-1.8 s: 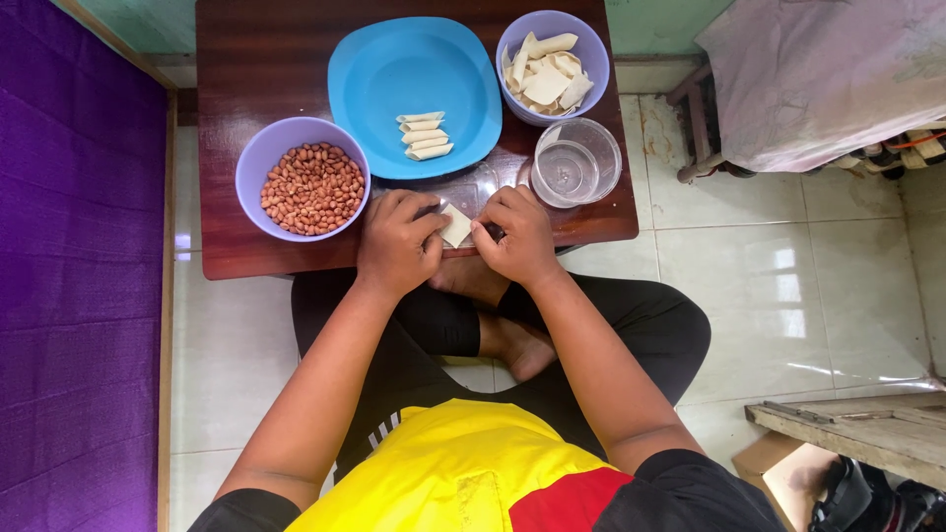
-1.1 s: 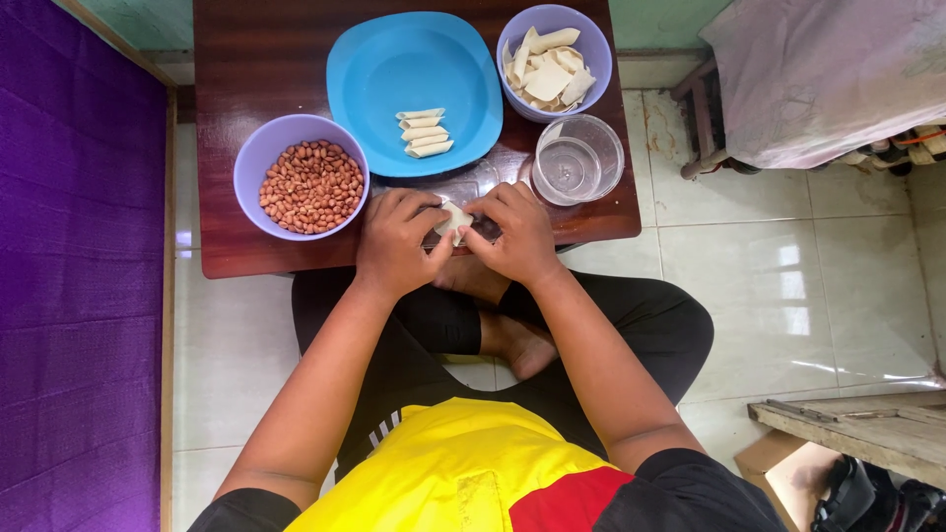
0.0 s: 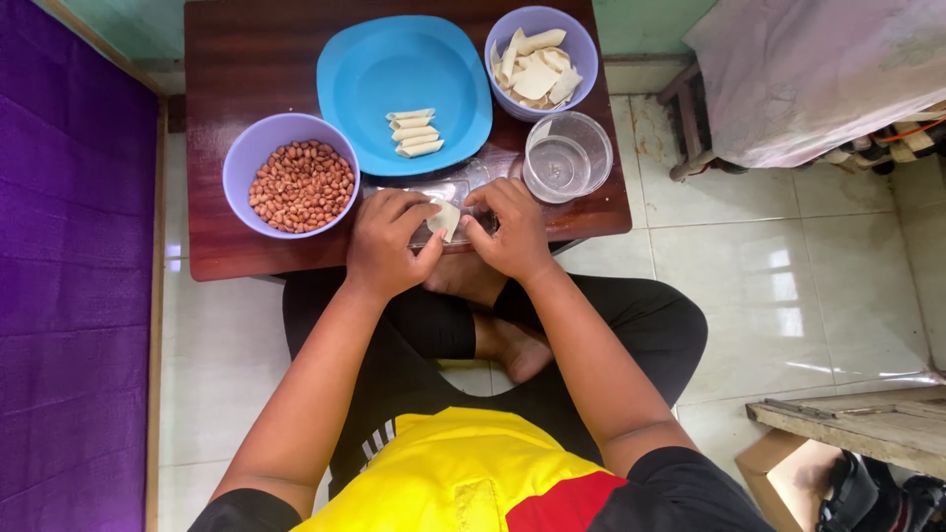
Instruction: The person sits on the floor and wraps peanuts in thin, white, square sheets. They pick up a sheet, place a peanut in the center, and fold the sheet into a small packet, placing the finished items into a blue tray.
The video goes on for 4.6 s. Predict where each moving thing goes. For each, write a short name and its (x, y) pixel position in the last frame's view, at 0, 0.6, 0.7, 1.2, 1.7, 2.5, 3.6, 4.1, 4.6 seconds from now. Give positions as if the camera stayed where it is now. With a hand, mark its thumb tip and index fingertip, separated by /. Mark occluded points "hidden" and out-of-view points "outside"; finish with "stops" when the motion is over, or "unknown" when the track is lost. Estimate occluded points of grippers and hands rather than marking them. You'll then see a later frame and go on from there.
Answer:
reddish-brown peanut: hidden hidden hidden hidden hidden hidden (391, 278) (434, 253) (469, 233)
left hand: (446, 227)/(438, 210) (428, 303)/(437, 298) (404, 306)/(407, 302) (300, 219)/(302, 207) (312, 217)/(319, 208) (305, 207)/(305, 187) (396, 288)/(386, 274) (424, 271)/(419, 258) (449, 246)/(449, 227)
right hand: (461, 219)/(466, 208) (468, 213)/(471, 206) (466, 213)/(467, 206) (354, 200)/(345, 195) (343, 211)/(342, 201) (326, 206)/(324, 197) (392, 284)/(392, 286) (460, 228)/(455, 221) (470, 237)/(468, 231)

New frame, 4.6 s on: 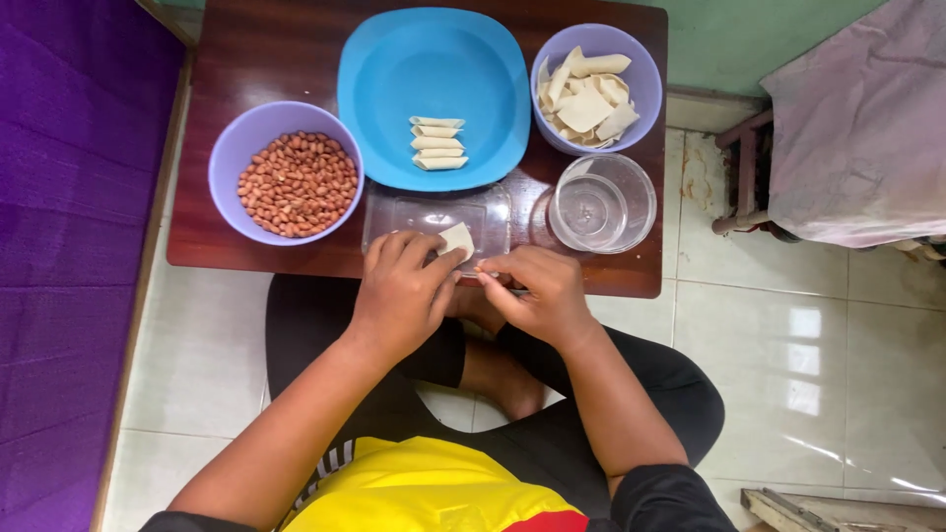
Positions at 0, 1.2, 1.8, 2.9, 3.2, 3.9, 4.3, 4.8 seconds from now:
thin white square wrapper sheet: (457, 242) (477, 247) stops
left hand: (457, 273)/(462, 253) (466, 279)/(467, 264) (465, 276)/(457, 267) stops

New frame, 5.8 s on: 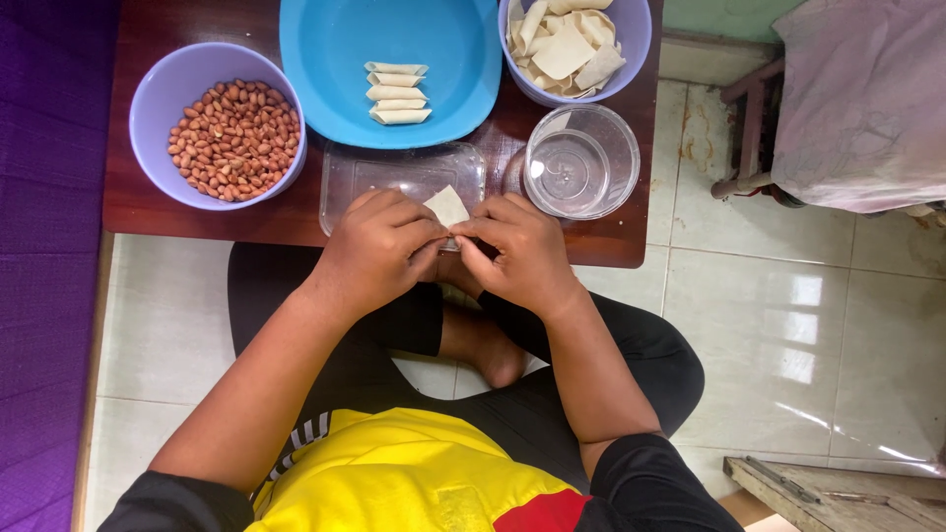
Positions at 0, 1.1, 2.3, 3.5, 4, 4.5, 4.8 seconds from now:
thin white square wrapper sheet: (446, 208) (453, 225) (494, 288) (508, 298) stops
left hand: (439, 231)/(437, 236) (441, 234)/(436, 221) (478, 287)/(479, 279) (496, 298)/(495, 287) (499, 301)/(496, 290) (497, 299)/(494, 294) (497, 297)/(503, 294)
right hand: (457, 238)/(455, 236) (458, 236)/(454, 201) (483, 280)/(500, 282) (510, 279)/(519, 289) stops

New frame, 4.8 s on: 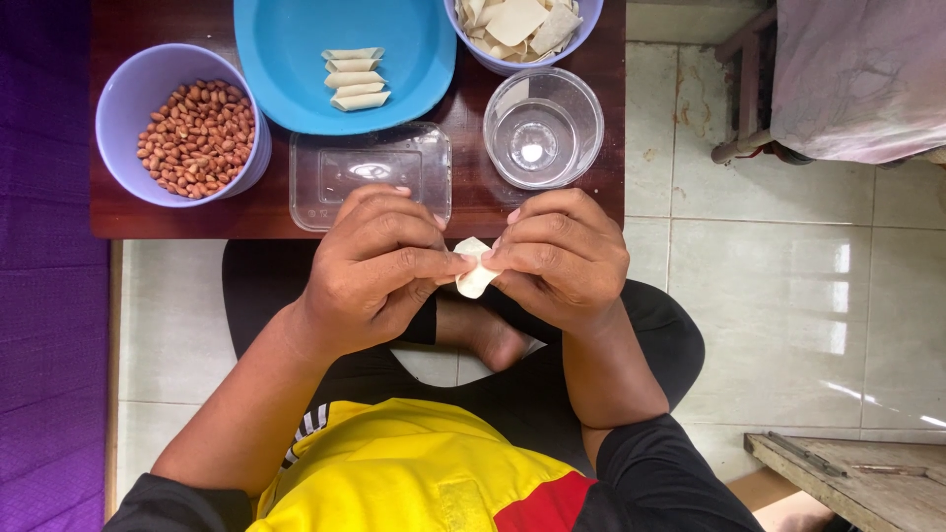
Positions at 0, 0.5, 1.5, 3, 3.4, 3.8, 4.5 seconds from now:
thin white square wrapper sheet: (473, 267) (475, 269) (497, 246) (502, 275) (504, 285) (461, 233) (461, 222)
left hand: (454, 266)/(465, 265) (463, 273)/(473, 259) (468, 266)/(497, 226) (489, 295)/(504, 305) (492, 302)/(509, 313) (467, 239)/(472, 255) (474, 247)/(468, 242)
right hand: (474, 251)/(490, 261) (476, 242)/(490, 261) (470, 242)/(489, 231) (479, 324)/(478, 225) (483, 339)/(467, 229) (487, 250)/(494, 218) (473, 231)/(481, 230)

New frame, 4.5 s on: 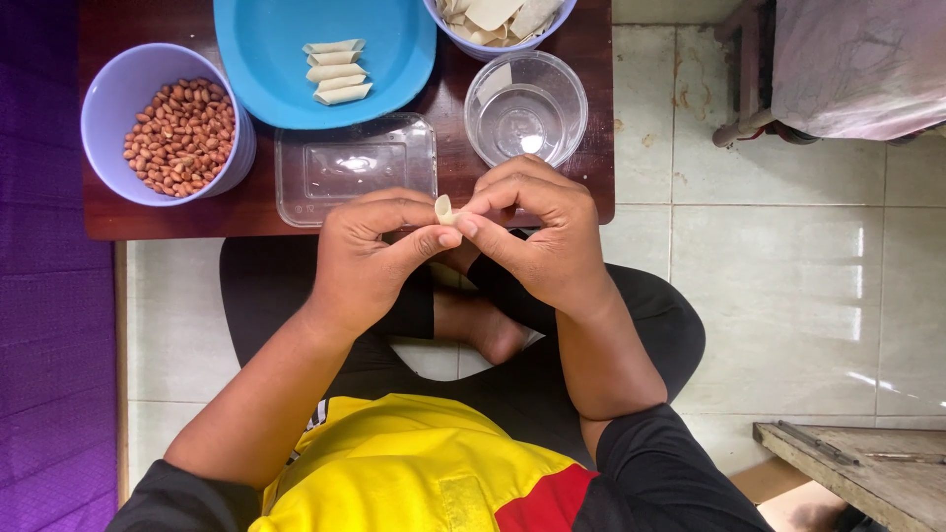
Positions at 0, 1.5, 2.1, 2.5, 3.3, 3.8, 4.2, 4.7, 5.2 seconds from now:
thin white square wrapper sheet: (445, 213) (462, 211) (473, 232) (479, 230) (477, 235) (475, 213) (479, 218) (483, 224) (477, 229)
left hand: (459, 237)/(453, 233) (464, 224)/(473, 226) (461, 230)/(486, 249) (477, 236)/(486, 238) (478, 237)/(485, 243) (482, 220)/(475, 214) (491, 234)/(478, 222) (488, 233)/(490, 227) (490, 246)/(484, 227)
right hand: (456, 221)/(465, 220) (470, 211)/(491, 214) (470, 238)/(473, 221) (471, 237)/(478, 223) (483, 246)/(493, 219) (485, 225)/(492, 211) (490, 225)/(499, 226) (490, 230)/(512, 215) (486, 230)/(510, 211)

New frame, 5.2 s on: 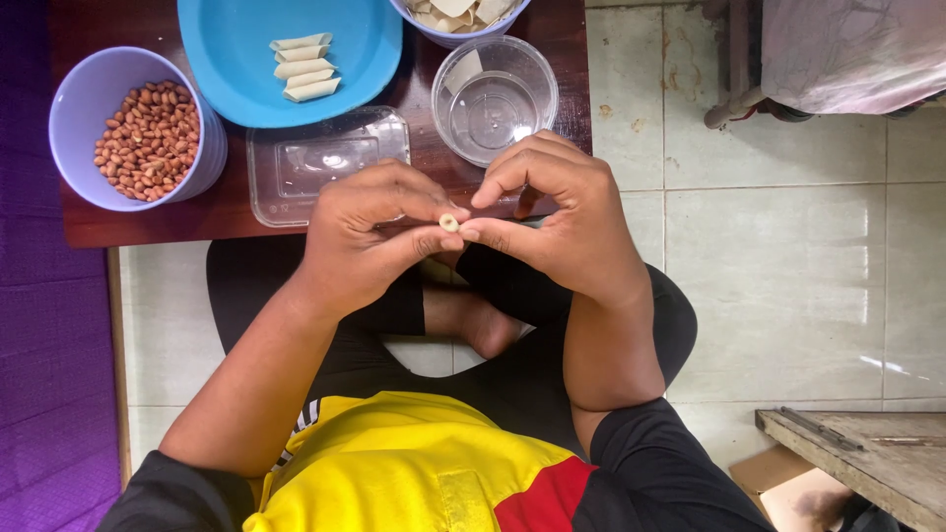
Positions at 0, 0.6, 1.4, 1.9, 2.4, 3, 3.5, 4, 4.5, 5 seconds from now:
thin white square wrapper sheet: (449, 223) (432, 166) (417, 195) (424, 228) (425, 236) (435, 231) (459, 207) (461, 192) stops
left hand: (464, 240)/(457, 221) (443, 179)/(427, 161) (432, 186)/(415, 195) (432, 207)/(426, 224) (434, 217)/(427, 233) (448, 214)/(436, 228) (464, 198)/(464, 211) (468, 180)/(461, 191) stops
right hand: (458, 224)/(481, 203) (455, 148)/(485, 158) (475, 257)/(433, 201) (492, 303)/(438, 237) (496, 312)/(440, 233) (510, 305)/(450, 234) (534, 289)/(471, 221) (539, 298)/(477, 206) (539, 300)/(476, 202) (540, 312)/(473, 197)

